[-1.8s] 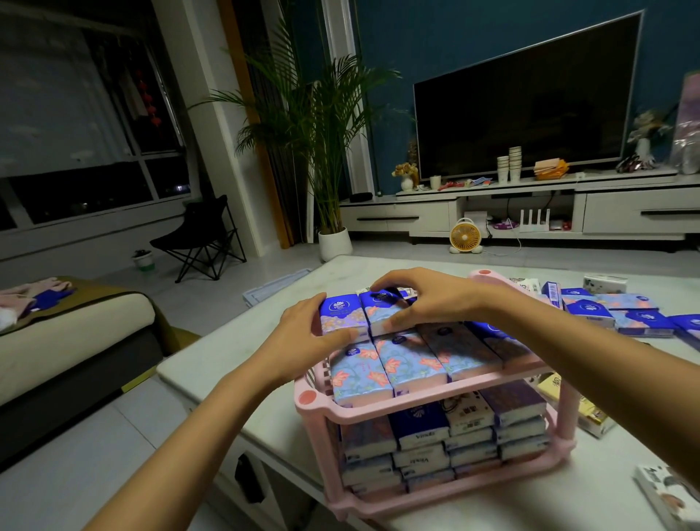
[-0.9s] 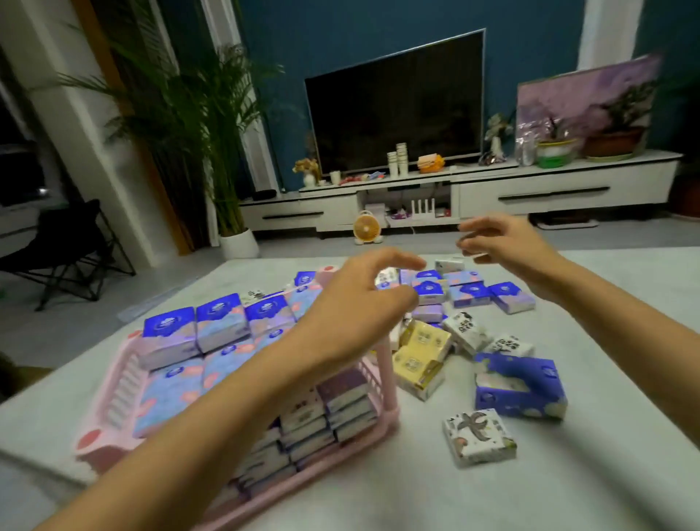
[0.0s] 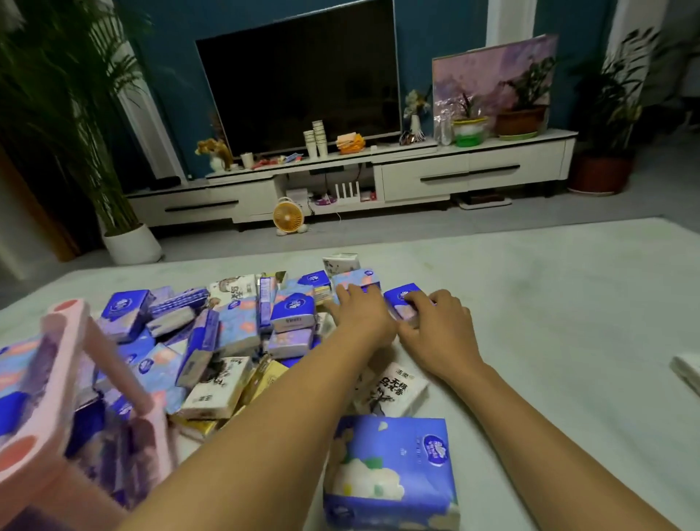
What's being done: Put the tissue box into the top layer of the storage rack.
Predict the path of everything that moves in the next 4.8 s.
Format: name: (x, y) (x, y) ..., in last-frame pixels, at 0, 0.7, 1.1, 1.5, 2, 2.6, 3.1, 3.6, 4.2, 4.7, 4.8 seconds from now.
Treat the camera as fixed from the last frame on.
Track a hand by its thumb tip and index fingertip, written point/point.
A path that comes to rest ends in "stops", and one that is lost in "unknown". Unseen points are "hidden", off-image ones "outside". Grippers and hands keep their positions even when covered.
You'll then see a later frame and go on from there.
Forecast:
blue floral tissue pack: (355, 301) (339, 194) outside outside outside outside outside outside stops
blue and lavender tissue pack: (405, 301) (378, 237) outside outside outside outside outside outside stops
left hand: (385, 318)/(370, 292) (356, 194)/(325, 174) outside outside outside outside outside outside outside (338, 470)/(351, 415) (325, 408)/(340, 360)
right hand: (399, 310)/(408, 293) (360, 262)/(377, 231) outside outside outside outside outside outside outside (428, 399)/(417, 378) (426, 381)/(416, 368)

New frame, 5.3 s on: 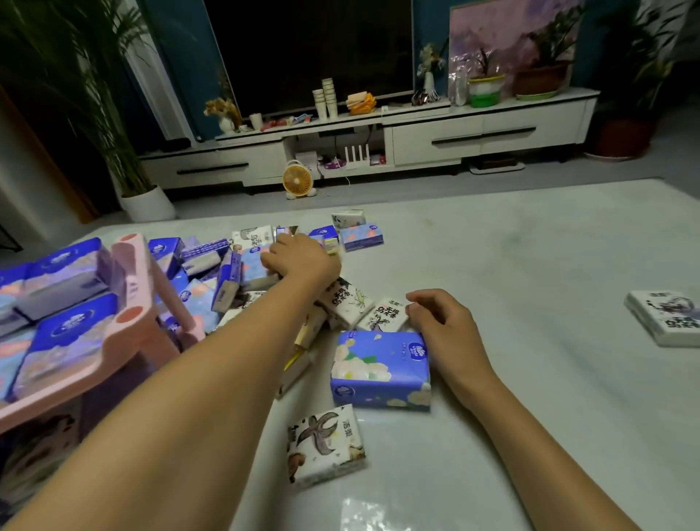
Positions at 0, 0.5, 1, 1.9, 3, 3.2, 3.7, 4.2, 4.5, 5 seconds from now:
lavender floral tissue pack: (285, 293) (285, 302) (285, 314) hidden outside outside hidden outside outside outside
blue floral tissue pack: (317, 250) (322, 228) (379, 317) outside outside outside outside outside outside outside
left hand: (333, 257)/(296, 244) (329, 246)/(294, 222) (374, 346)/(363, 273) outside outside outside outside outside outside outside
right hand: (412, 302)/(403, 295) (413, 301)/(405, 293) (392, 308)/(385, 273) unknown

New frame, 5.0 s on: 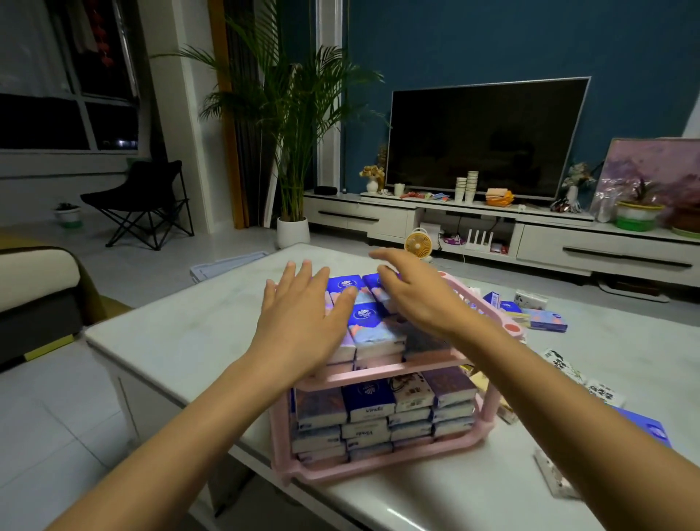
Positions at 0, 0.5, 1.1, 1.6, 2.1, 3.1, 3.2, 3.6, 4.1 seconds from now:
blue floral tissue pack: (477, 317) (477, 317) (477, 317) (477, 317) (497, 317) (572, 315) (564, 334) (435, 302) (411, 301)
blue and lavender tissue pack: hidden hidden hidden (506, 303) (506, 303) (647, 334) (638, 337) (490, 311) (438, 330)
left hand: (350, 285)/(329, 258) (404, 327)/(368, 286) (473, 304)/(440, 293) (604, 440)/(610, 415) (566, 410)/(563, 384) (626, 354)/(641, 303) (632, 356)/(630, 269) (410, 332)/(395, 286) (395, 329)/(395, 335)
right hand: (378, 262)/(367, 246) (388, 289)/(379, 272) (485, 264)/(469, 250) (588, 355)/(573, 344) (445, 303)/(455, 285) (623, 344)/(590, 305) (620, 338)/(576, 310) (466, 296)/(467, 276) (429, 294)/(463, 310)

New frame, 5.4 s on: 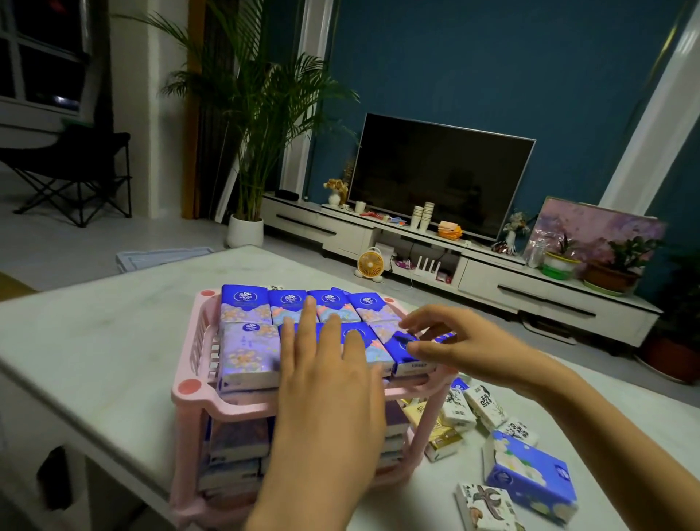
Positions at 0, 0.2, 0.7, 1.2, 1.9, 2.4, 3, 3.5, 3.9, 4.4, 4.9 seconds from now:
left hand: (371, 367)/(345, 357) (327, 345)/(306, 337) (298, 310)/(275, 286) (305, 322)/(272, 291) (317, 321)/(307, 296) (308, 294)/(296, 273) (350, 377)/(318, 305) (351, 374)/(319, 307) (317, 312)/(290, 280) (309, 287)/(293, 279) (501, 503)/(501, 487)
right hand: (402, 341)/(394, 324) (407, 355)/(400, 339) (355, 302)/(353, 286) (350, 300)/(352, 296) (320, 314)/(319, 293) (374, 272)/(363, 264) (351, 313)/(345, 299) (348, 312)/(343, 307) (332, 308)/(337, 284) (371, 269)/(369, 255) (563, 460)/(548, 444)

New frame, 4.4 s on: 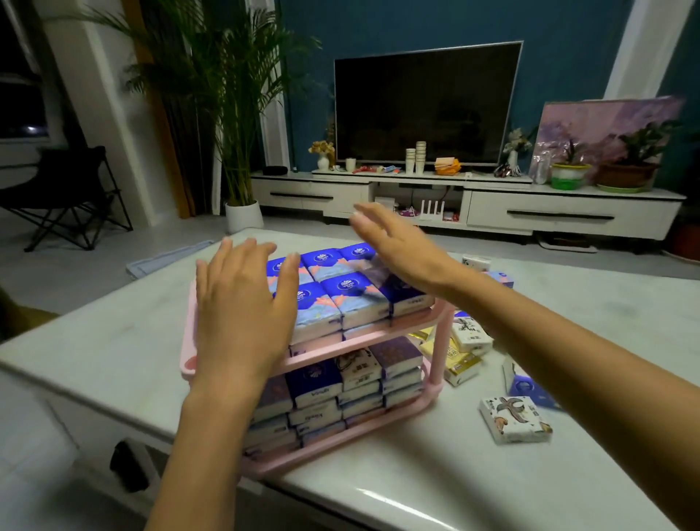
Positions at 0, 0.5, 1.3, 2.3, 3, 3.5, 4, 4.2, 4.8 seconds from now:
pink two-tier storage rack: (317, 356) (317, 356) (317, 356) (317, 356) (317, 356) (317, 356) (317, 356) (327, 353) (320, 387)
white illustrated tissue pack: (470, 334) (470, 334) (473, 335) (493, 392) (221, 508) (163, 400) (155, 404) (171, 399) (191, 423)
white illustrated tissue pack: (500, 327) (500, 327) (492, 336) (500, 314) (292, 446) (130, 465) (160, 442) (203, 448) (215, 441)
left hand: (289, 248)/(276, 245) (519, 408)/(520, 395) (498, 355)/(497, 335) (493, 387)/(492, 356) (210, 511)/(212, 483) (149, 417)/(137, 401) (141, 412)/(119, 402) (150, 407)/(132, 396) (167, 432)/(166, 396)
right hand: (350, 217)/(349, 205) (580, 360)/(563, 347) (464, 353)/(452, 310) (495, 326)/(491, 285) (295, 479)/(276, 408) (150, 495)/(87, 449) (181, 453)/(131, 418) (252, 476)/(198, 429) (216, 449)/(186, 408)

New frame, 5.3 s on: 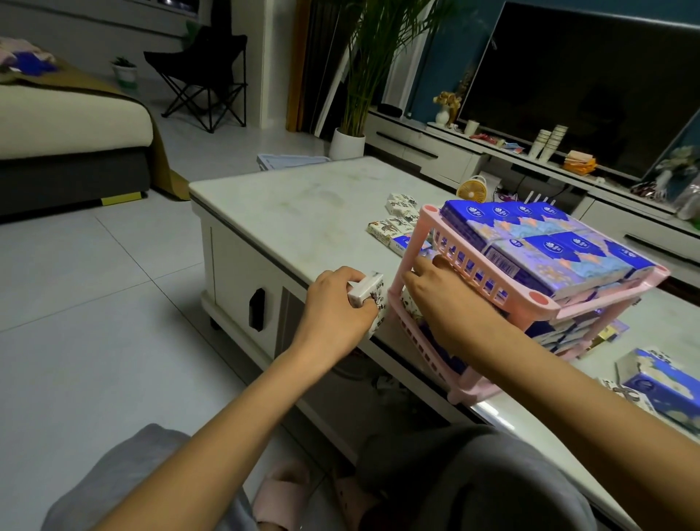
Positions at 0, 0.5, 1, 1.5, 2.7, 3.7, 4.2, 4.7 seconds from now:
pink two-tier storage rack: (523, 298) (523, 298) (523, 298) (523, 298) (529, 306) (545, 295) (521, 276) (484, 265)
white illustrated tissue pack: (370, 300) (377, 300) (434, 342) (440, 326) (483, 335) (483, 335) hidden hidden
white illustrated tissue pack: (412, 303) (415, 299) (418, 295) (421, 292) (421, 292) (421, 292) hidden hidden
left hand: (366, 295)/(369, 276) (372, 298)/(379, 276) (424, 337)/(440, 307) (411, 326)/(428, 308) (428, 346)/(448, 288) (468, 341)/(396, 258) (418, 297)/(367, 232) (380, 266)/(340, 226)
right hand: (419, 290)/(403, 278) (408, 299)/(397, 285) (447, 368)/(436, 322) (457, 396)/(452, 346) (493, 378)/(503, 334) (550, 365)/(570, 318) (568, 348)/(584, 319) (547, 341)/(562, 303)

